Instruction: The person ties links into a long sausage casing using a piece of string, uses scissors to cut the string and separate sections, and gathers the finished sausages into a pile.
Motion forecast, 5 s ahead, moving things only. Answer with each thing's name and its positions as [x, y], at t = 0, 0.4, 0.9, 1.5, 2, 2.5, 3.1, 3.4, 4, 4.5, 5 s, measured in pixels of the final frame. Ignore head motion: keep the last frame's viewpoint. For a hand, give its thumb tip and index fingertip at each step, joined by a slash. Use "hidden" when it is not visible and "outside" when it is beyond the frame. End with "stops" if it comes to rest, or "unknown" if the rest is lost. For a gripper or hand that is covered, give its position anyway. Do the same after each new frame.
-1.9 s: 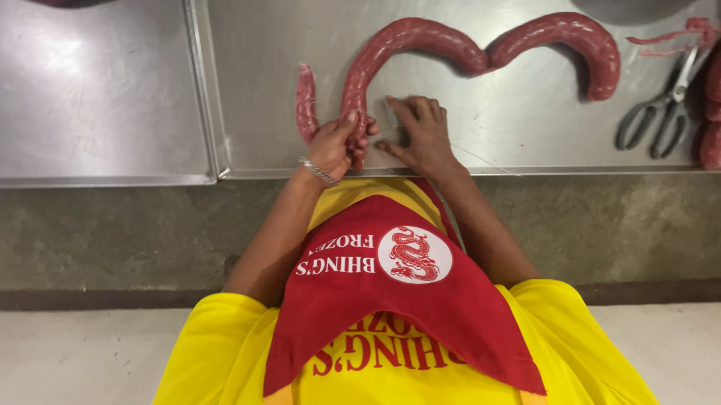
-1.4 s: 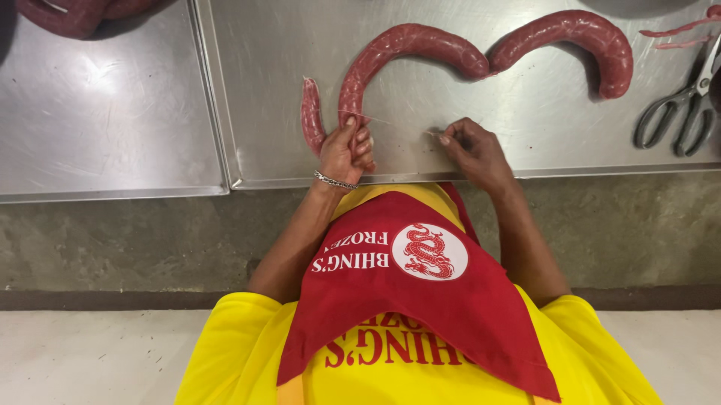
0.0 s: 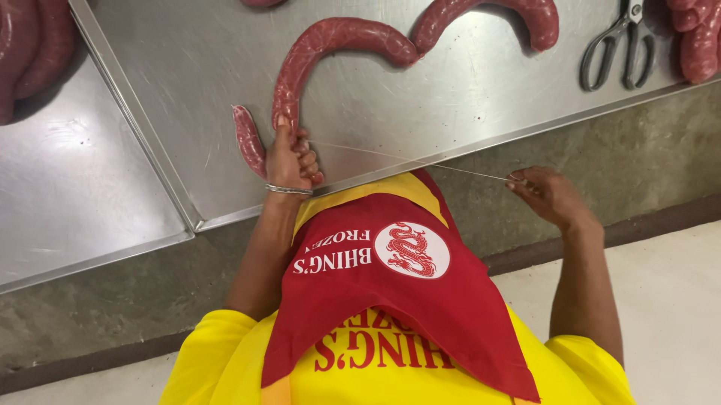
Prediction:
pair of linked red sausages: [394, 47] [391, 53] [375, 48] [378, 48] [365, 36] [361, 43] [372, 46] [378, 44] [385, 42] [368, 48] [362, 49]
short red sausage piece: [254, 153] [253, 160] [238, 157] [249, 156] [254, 148] [248, 156] [254, 157] [255, 158] [266, 167] stops
thin white string: [417, 161] [461, 163] [605, 165] [533, 142] [469, 121] [511, 142] [582, 165] [349, 161] hidden hidden [489, 148]
left hand: [280, 119]/[304, 139] [292, 131]/[301, 144] [274, 139]/[273, 151] [292, 140]/[300, 143] [291, 138]/[302, 146] [289, 141]/[289, 148] [297, 144]/[301, 149] [301, 140]/[303, 149] [323, 149]/[333, 160] [307, 154]/[313, 161] [304, 146]/[312, 152]
right hand: [512, 190]/[514, 179] [526, 177]/[528, 175] [543, 207]/[550, 212] [525, 61]/[577, 12] [309, 145]/[248, 135] [581, 110]/[604, 89] [623, 147]/[608, 159] [483, 234]/[478, 233] [531, 85]/[579, 47] [325, 105]/[287, 57] [485, 160]/[475, 159]

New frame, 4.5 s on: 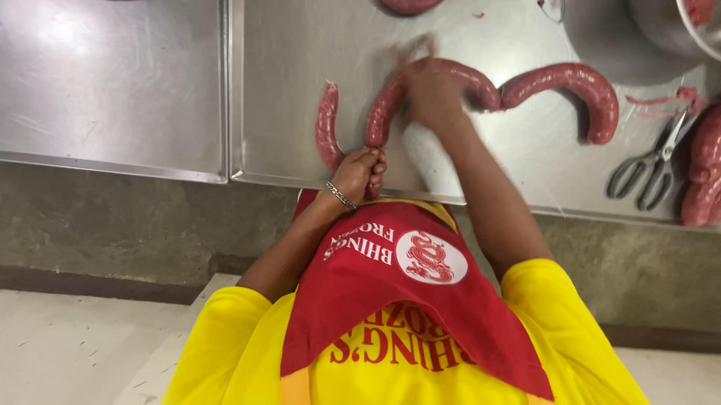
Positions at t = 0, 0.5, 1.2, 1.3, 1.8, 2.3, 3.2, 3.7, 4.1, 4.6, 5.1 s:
pair of linked red sausages: [480, 88] [476, 86] [497, 91] [497, 88] [492, 86] [488, 90] [522, 93] [519, 87] [523, 88] [520, 92] [549, 99]
short red sausage piece: [330, 152] [328, 148] [334, 143] [336, 149] [339, 143] [332, 156] [357, 139] [358, 145] [363, 142] [366, 141] [378, 148]
thin white string: hidden [556, 218] [557, 211] [557, 210] [557, 205] [500, 234] [449, 175] [438, 163] hidden hidden hidden
black-handled scissors: [660, 158] [660, 158] [660, 158] [660, 158] [660, 158] [660, 158] [660, 158] [644, 179] [475, 195] [441, 170] [645, 181]
left hand: [374, 154]/[377, 163] [376, 146]/[382, 155] [385, 145]/[389, 163] [390, 149]/[392, 165] [377, 138]/[387, 155] [401, 143]/[404, 144] [417, 145]/[422, 138] [407, 140]/[409, 137] [409, 140]/[414, 147] [402, 145]/[416, 146] [428, 154]/[434, 161]
right hand: [411, 118]/[400, 61] [542, 226]/[532, 222] [611, 209]/[623, 195] [590, 165]/[644, 131] [438, 142]/[422, 90] [537, 270]/[531, 264] [669, 224]/[701, 224] [626, 213]/[628, 204] [490, 231]/[466, 211] [443, 202]/[446, 189] [618, 197]/[622, 206]

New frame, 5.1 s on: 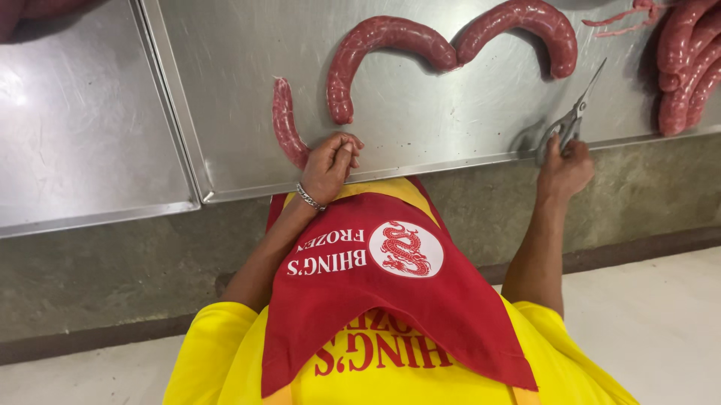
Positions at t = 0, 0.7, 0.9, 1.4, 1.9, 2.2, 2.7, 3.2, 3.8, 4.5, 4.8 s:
pair of linked red sausages: [453, 56] [483, 64] [539, 76] [642, 87] [713, 94] [680, 81] stops
short red sausage piece: [295, 151] [399, 154] [403, 156] [384, 170] [396, 157] [408, 158] [416, 131] [389, 143] [394, 150] [368, 147] [388, 145]
thin white string: hidden hidden hidden hidden hidden hidden [430, 141] [491, 191] [417, 168] [423, 166] [414, 165]
black-handled scissors: [575, 115] [622, 109] stops
left hand: [349, 144]/[358, 149] [375, 158]/[382, 158] [371, 158]/[378, 158] [362, 157]/[368, 157] [367, 157]/[373, 156] [375, 158]/[381, 155] [388, 137]/[399, 135] [392, 126]/[395, 132] [421, 153]/[419, 133] [403, 139]/[411, 144] [414, 149]/[413, 131]
right hand: [557, 136]/[562, 144] [472, 85]/[483, 77] [530, 90]/[550, 98] unknown

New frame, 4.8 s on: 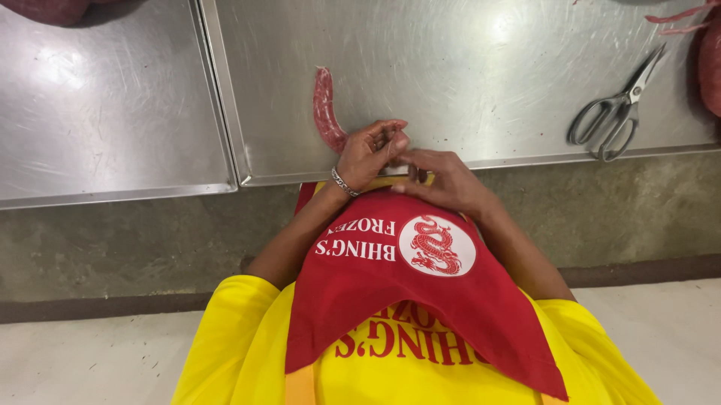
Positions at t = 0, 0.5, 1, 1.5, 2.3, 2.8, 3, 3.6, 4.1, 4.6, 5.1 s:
short red sausage piece: [336, 137] [331, 145] [321, 139] [330, 140] [366, 145] stops
thin white string: [400, 160] [409, 158] [558, 158] [476, 163] [490, 111] [486, 109] [464, 98] [446, 120] [429, 142] [443, 127] [454, 150]
black-handled scissors: [624, 101] [624, 101] [624, 101] [624, 101] [575, 149] [450, 137] [471, 157] [628, 77] [612, 74] stops
left hand: [401, 143]/[403, 125] [395, 154]/[405, 148] [371, 126]/[380, 131] [384, 128]/[388, 134] [448, 73]/[456, 73] [448, 73]/[456, 70] [441, 65]/[449, 62] [463, 135]/[460, 132] [437, 130]/[444, 121] [426, 120]/[429, 129] [432, 133]/[428, 145]
right hand: [398, 190]/[393, 162] [424, 158]/[422, 161] [563, 138]/[552, 127] [515, 158]/[514, 166] [545, 180]/[556, 169] [439, 177]/[467, 171] [472, 187]/[481, 171] [567, 114]/[596, 97] [433, 158]/[421, 153] [435, 150]/[433, 115] [453, 154]/[454, 150]

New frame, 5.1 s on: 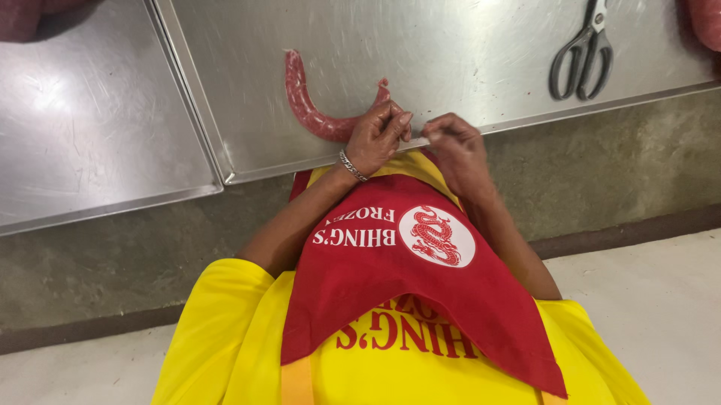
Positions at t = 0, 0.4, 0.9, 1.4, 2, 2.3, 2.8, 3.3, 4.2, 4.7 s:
short red sausage piece: [329, 127] [329, 127] [335, 132] [335, 130] [334, 121] [334, 122] [334, 136] [338, 145] [348, 133] [347, 135]
thin white string: [417, 130] [444, 87] [458, 75] [470, 36] stops
left hand: [406, 117]/[404, 130] [408, 134]/[403, 139] [320, 96]/[285, 79] [316, 106]/[300, 88] [319, 104]/[304, 89] [327, 106]/[306, 76] [313, 99]/[331, 93] [337, 110]/[348, 130] [329, 76]/[339, 88] [326, 81]/[338, 92]
right hand: [429, 136]/[431, 132] [440, 123]/[450, 60] outside [326, 63]/[297, 62] [322, 77]/[310, 66] [322, 78]/[315, 69] [313, 102]/[315, 92] [342, 120]/[342, 102] [345, 154]/[355, 125] [350, 132]/[351, 70]

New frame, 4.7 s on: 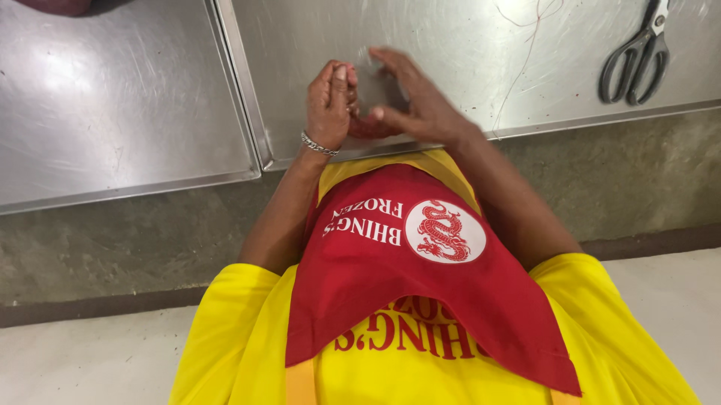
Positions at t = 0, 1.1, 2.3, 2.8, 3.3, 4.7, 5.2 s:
short red sausage piece: [365, 127] [398, 106] [373, 88] [369, 83] [374, 86] [381, 86] [383, 89]
thin white string: [535, 25] [535, 25] [455, 19] [348, 58] [370, 66] [385, 94] [450, 100]
left hand: [342, 70]/[354, 81] [384, 65]/[389, 80] [319, 43]/[334, 57] [338, 40]/[360, 51] [343, 50]/[354, 71] [342, 61]/[345, 77] [340, 70]/[348, 89]
right hand: [367, 124]/[370, 58] [448, 11]/[449, 5] [436, 81]/[451, 15] [362, 109]/[360, 60] [389, 53]/[376, 15] [415, 112]/[418, 110] [580, 79]/[556, 107]

